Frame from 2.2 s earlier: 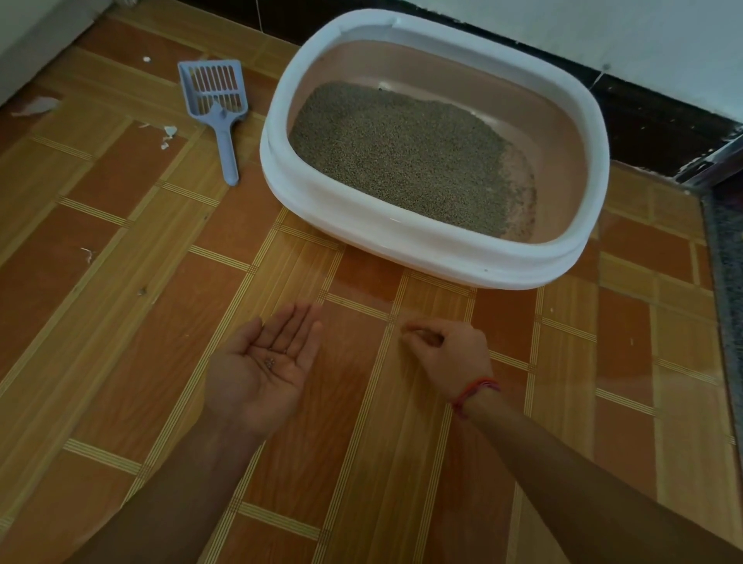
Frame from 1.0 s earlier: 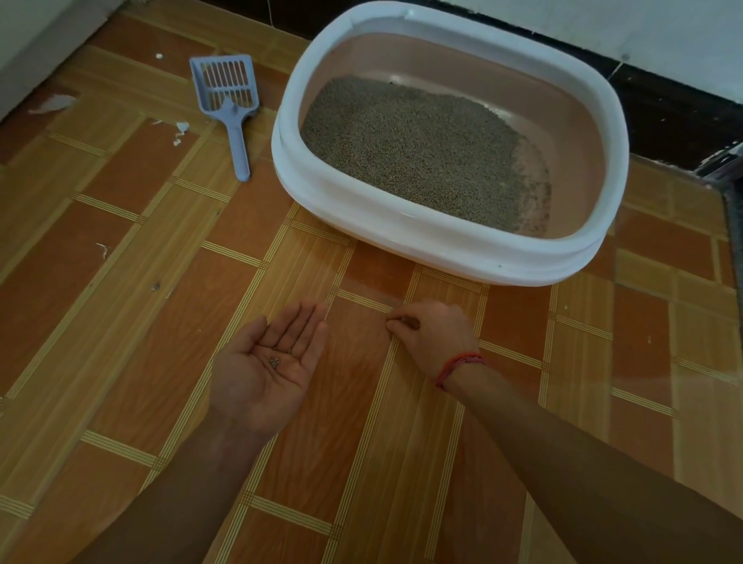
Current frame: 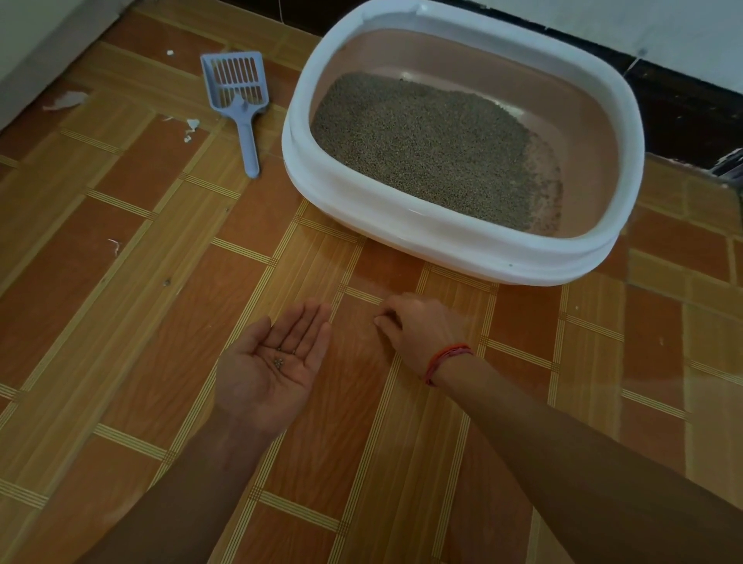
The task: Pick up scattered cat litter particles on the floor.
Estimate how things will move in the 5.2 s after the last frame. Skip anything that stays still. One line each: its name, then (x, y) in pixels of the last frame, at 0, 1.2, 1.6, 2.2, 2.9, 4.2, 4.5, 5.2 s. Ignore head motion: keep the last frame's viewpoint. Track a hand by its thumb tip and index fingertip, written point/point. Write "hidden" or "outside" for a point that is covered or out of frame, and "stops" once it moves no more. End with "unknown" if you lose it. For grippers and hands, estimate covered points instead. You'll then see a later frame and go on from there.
left hand: (281, 314)/(316, 305) (272, 315)/(308, 306) (279, 316)/(313, 308) (279, 318)/(312, 311) (280, 325)/(324, 312) (283, 322)/(316, 314) (280, 325)/(316, 316) (282, 330)/(326, 318)
right hand: (378, 311)/(378, 317) (363, 295)/(357, 296) (369, 317)/(366, 317) (371, 307)/(374, 320) (286, 344)/(285, 343) (411, 287)/(411, 293) (370, 335)/(375, 360) (271, 345)/(274, 344)

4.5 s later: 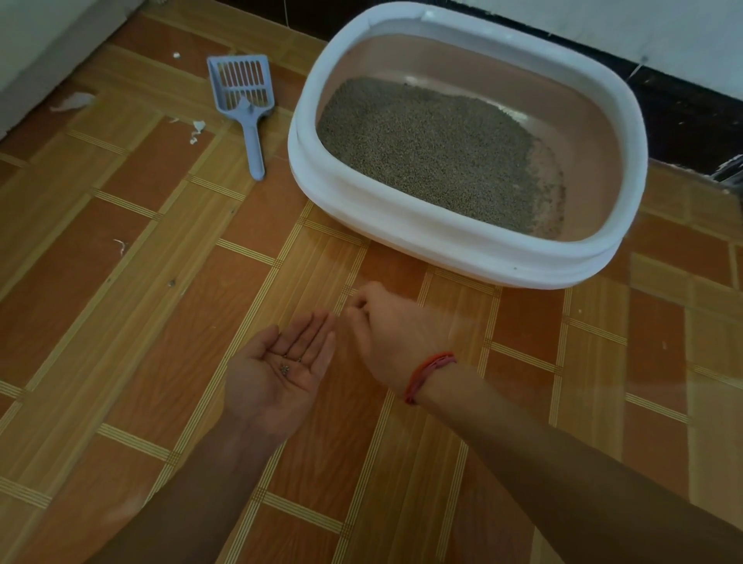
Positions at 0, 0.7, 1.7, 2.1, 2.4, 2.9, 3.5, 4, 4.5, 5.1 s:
small bunch of gray cat litter granules: (284, 369) hidden (257, 369) (262, 368) (265, 367) (271, 366) (278, 370) (287, 375) stops
left hand: (285, 326)/(321, 317) (287, 331)/(331, 319) (260, 326)/(291, 314) unknown
right hand: (374, 337)/(380, 361) (277, 345)/(279, 345) (341, 292)/(340, 300) unknown

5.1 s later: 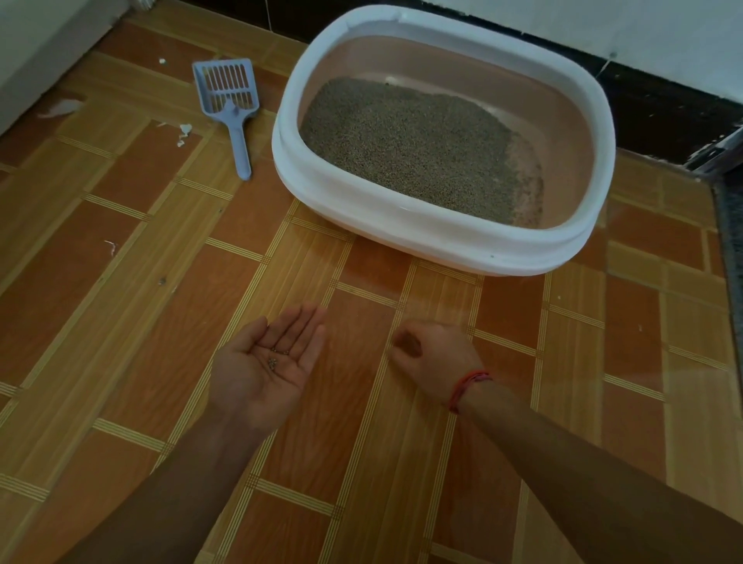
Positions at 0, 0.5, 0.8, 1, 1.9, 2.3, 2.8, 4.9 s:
small bunch of gray cat litter granules: (273, 363) (280, 366) stops
right hand: (389, 344)/(390, 341) (371, 334)/(377, 341) unknown

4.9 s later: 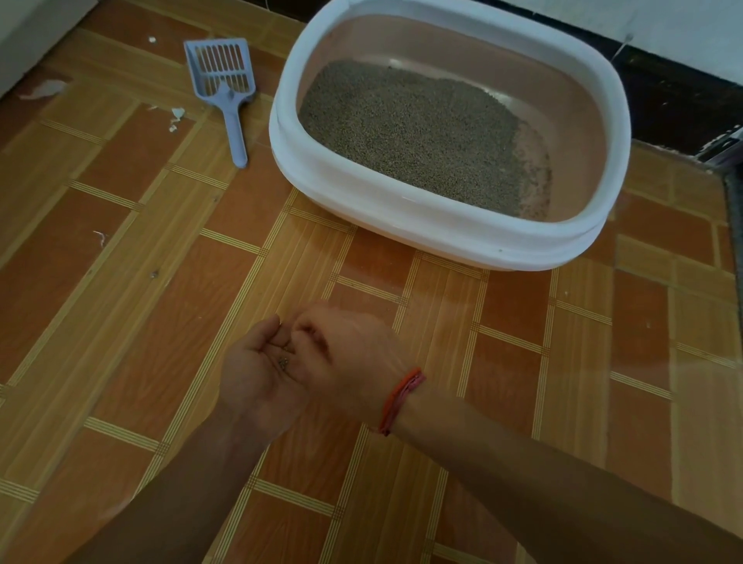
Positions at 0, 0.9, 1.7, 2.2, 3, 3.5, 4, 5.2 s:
right hand: (293, 325)/(291, 328) (386, 301)/(386, 305) (284, 337)/(291, 335) (394, 294)/(393, 294) (392, 292)/(394, 299) (292, 322)/(296, 323) (291, 329)/(299, 323) (391, 280)/(390, 284)

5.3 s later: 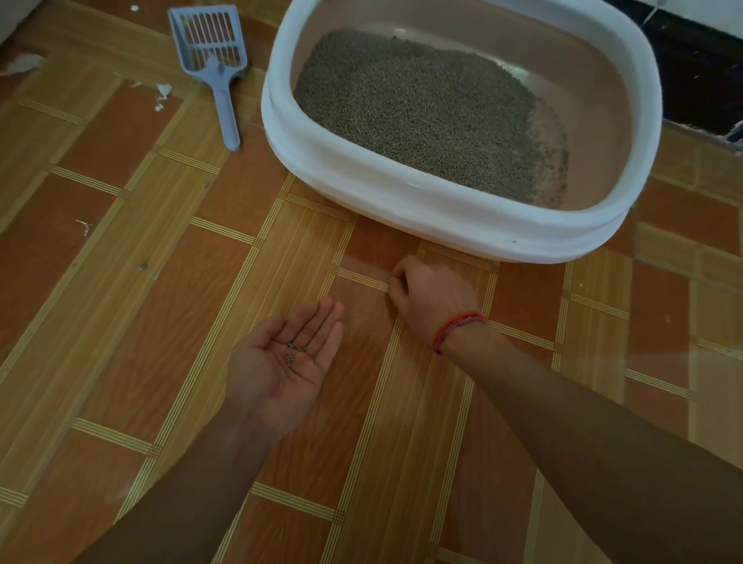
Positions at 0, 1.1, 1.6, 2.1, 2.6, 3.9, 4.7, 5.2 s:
small bunch of gray cat litter granules: (289, 358) (282, 360) (284, 360) (285, 360) (284, 361) (285, 362) (278, 359) (252, 352)
left hand: (292, 313)/(328, 307) (288, 313)/(324, 308) (288, 314)/(326, 307) (288, 313)/(328, 306) (290, 313)/(326, 308) (288, 315)/(326, 308) (278, 313)/(332, 302) (253, 290)/(304, 282)
right hand: (394, 273)/(398, 279) (409, 286)/(402, 286) (401, 280)/(399, 285) (331, 344)/(340, 350) (338, 305)/(340, 307) (370, 281)/(372, 288) (285, 337)/(274, 339) (355, 263)/(352, 271)

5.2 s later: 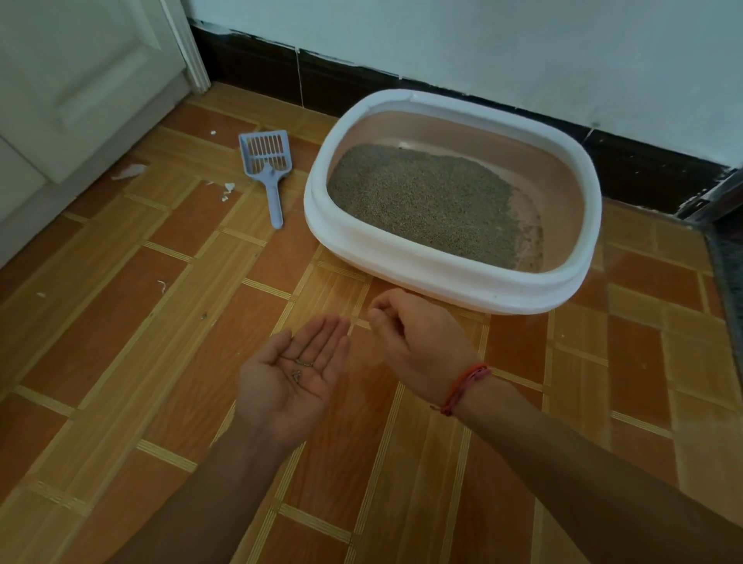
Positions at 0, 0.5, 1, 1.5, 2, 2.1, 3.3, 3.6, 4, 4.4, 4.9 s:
small bunch of gray cat litter granules: (296, 373) (289, 320) hidden hidden hidden hidden hidden hidden hidden hidden hidden
left hand: (298, 329)/(336, 321) (289, 270)/(338, 251) unknown
right hand: (373, 307)/(370, 314) (403, 273)/(408, 246) unknown

